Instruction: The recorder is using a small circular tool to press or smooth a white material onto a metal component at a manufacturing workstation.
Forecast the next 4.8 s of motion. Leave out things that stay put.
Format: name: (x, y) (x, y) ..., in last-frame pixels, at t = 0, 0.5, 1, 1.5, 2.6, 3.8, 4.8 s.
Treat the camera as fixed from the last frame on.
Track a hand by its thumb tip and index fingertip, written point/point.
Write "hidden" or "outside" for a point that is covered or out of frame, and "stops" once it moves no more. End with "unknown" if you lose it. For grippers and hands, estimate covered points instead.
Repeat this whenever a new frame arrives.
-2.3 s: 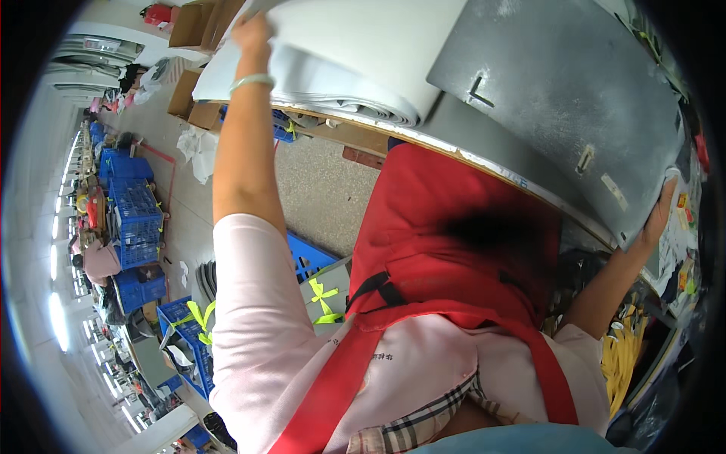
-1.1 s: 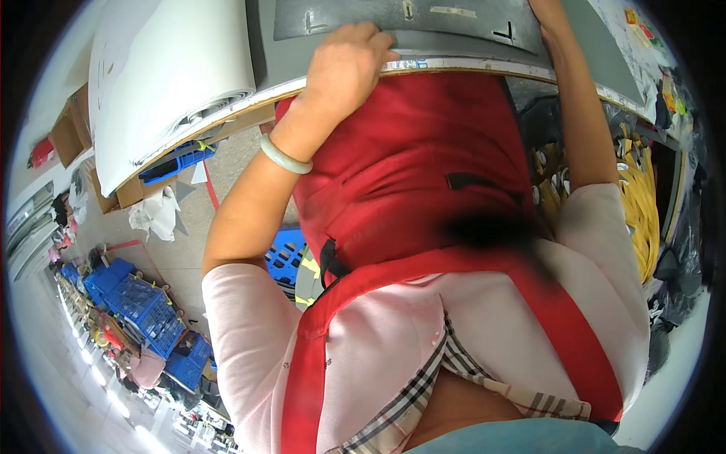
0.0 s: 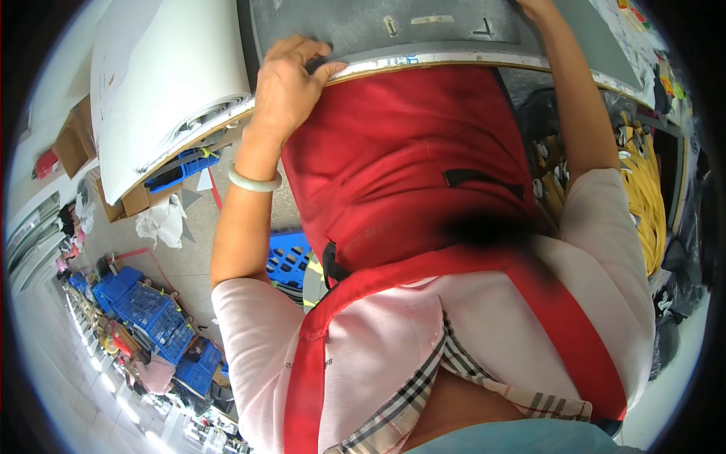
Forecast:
round white chalk: hidden hidden hidden hidden outside (498, 4) outside
left hand: (337, 66)/(324, 49) (333, 69)/(326, 53) (333, 66)/(328, 49) (336, 67)/(330, 55) (410, 11)/(407, 5) (410, 7)/outside (412, 12)/outside
right hand: outside outside outside outside outside (499, 5)/(497, 1) outside

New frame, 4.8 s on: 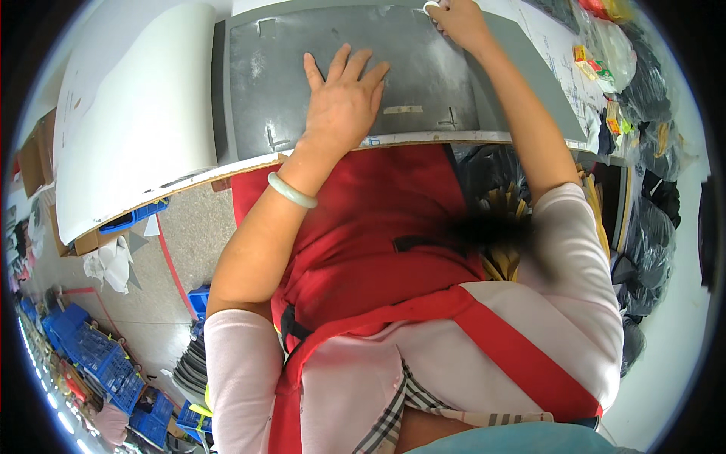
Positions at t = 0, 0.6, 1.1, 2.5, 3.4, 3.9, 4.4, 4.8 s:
gray slotted template sheet: (346, 74) (346, 74) (346, 74) (346, 74) (346, 74) (364, 70) (370, 63) (374, 68)
round white chalk: (431, 8) (287, 12) (278, 11) (284, 124) (463, 31) hidden hidden hidden
left hand: (377, 85)/(383, 65) (385, 86)/(384, 60) (390, 85)/(389, 59) (397, 84)/(392, 57) (381, 80)/(375, 64) (419, 162)/(433, 146) (333, 128)/(334, 117) (323, 129)/(331, 116)
right hand: (432, 5)/(437, 9) (289, 10)/(300, 7) (279, 10)/(285, 3) (287, 122)/(287, 114) (461, 29)/(467, 32) (480, 16)/(467, 6) (488, 21)/(460, 11) (477, 22)/(459, 13)

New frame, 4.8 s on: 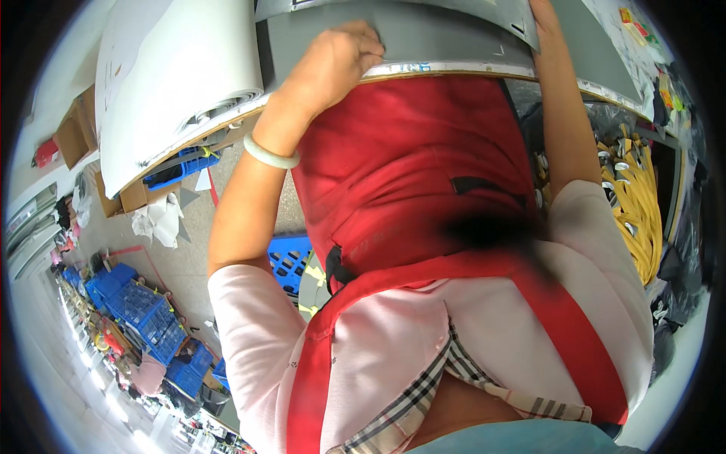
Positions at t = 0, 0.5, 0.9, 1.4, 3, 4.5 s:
gray slotted template sheet: (420, 3) outside outside outside (399, 31) (396, 12)
round white chalk: hidden hidden outside (549, 0) hidden outside
gray fabric sheet with white backing: (437, 34) (442, 26) outside (165, 76) (184, 66) (184, 66)
left hand: (373, 59)/(380, 47) (497, 48)/(511, 41) outside (113, 135)/(118, 144) (343, 73)/(338, 61) (435, 18)/(426, 16)
right hand: outside outside outside (547, 2)/outside outside outside

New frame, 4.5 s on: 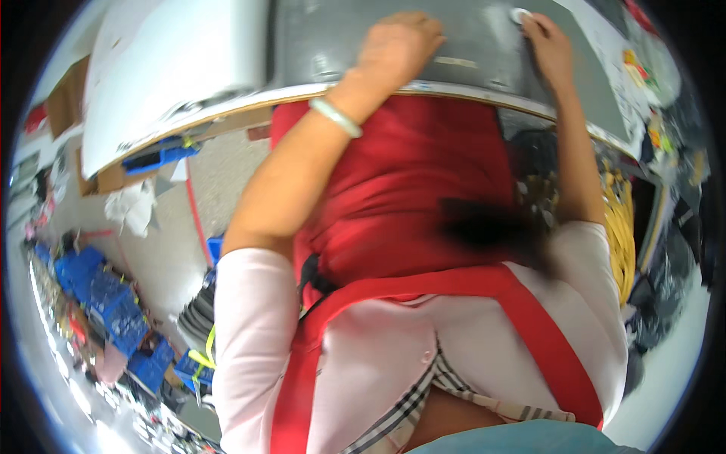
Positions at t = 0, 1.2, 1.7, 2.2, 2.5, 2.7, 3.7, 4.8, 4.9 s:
round white chalk: (520, 16) (509, 81) outside outside outside outside outside (337, 54) (339, 55)
left hand: (443, 39)/(435, 35) (437, 37)/(436, 18) stops
right hand: (521, 19)/(519, 15) (507, 75)/(506, 64) outside outside outside outside outside (337, 59)/(335, 50) (339, 57)/(339, 48)

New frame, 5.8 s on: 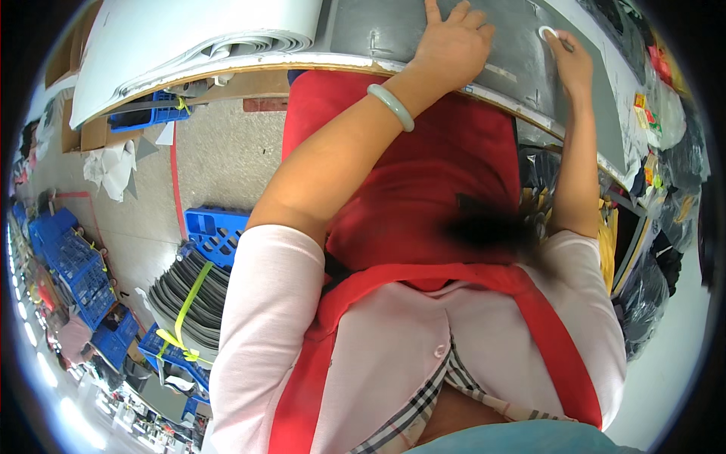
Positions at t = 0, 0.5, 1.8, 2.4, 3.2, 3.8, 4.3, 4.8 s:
gray slotted template sheet: (454, 32) (460, 25) (487, 14) outside (467, 28) (458, 41) (453, 42) (459, 28)
round white chalk: (547, 34) (551, 26) hidden (637, 80) (556, 32) hidden hidden hidden
gray fabric sheet with white backing: (493, 45) (493, 45) (470, 59) outside outside stops
left hand: (484, 45)/(483, 32) (489, 41)/(487, 24) (536, 101)/(550, 97) outside (141, 25)/(126, 23) (385, 63)/(385, 45) (383, 63)/(376, 48) (380, 62)/(375, 51)
right hand: (544, 31)/(548, 33) (558, 32)/(552, 29) (585, 35)/(572, 21) (633, 82)/(619, 58) (560, 39)/(556, 37) (546, 36)/(545, 44) (543, 37)/(543, 44) (540, 32)/(540, 41)

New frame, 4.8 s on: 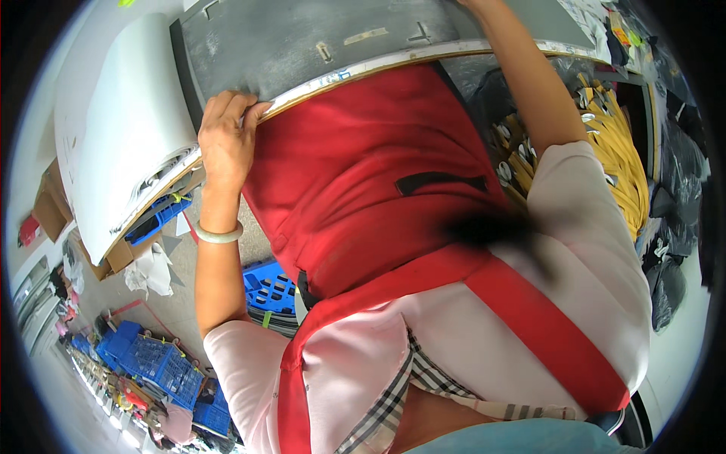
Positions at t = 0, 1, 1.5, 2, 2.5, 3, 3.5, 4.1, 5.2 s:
round white chalk: hidden outside (425, 16) (433, 29) (433, 15) outside outside outside (228, 1)
left hand: (265, 106)/(254, 102) (334, 33)/(330, 26) (319, 15)/(319, 0) (316, 18)/(316, 0) (319, 19)/(318, 1) (330, 23)/(325, 4) (331, 23)/(326, 3) (335, 21)/(330, 2) (344, 17)/outside
right hand: outside outside (431, 13)/(432, 11) (430, 32)/(431, 23) (429, 16)/(426, 9) outside outside outside (221, 2)/(229, 0)

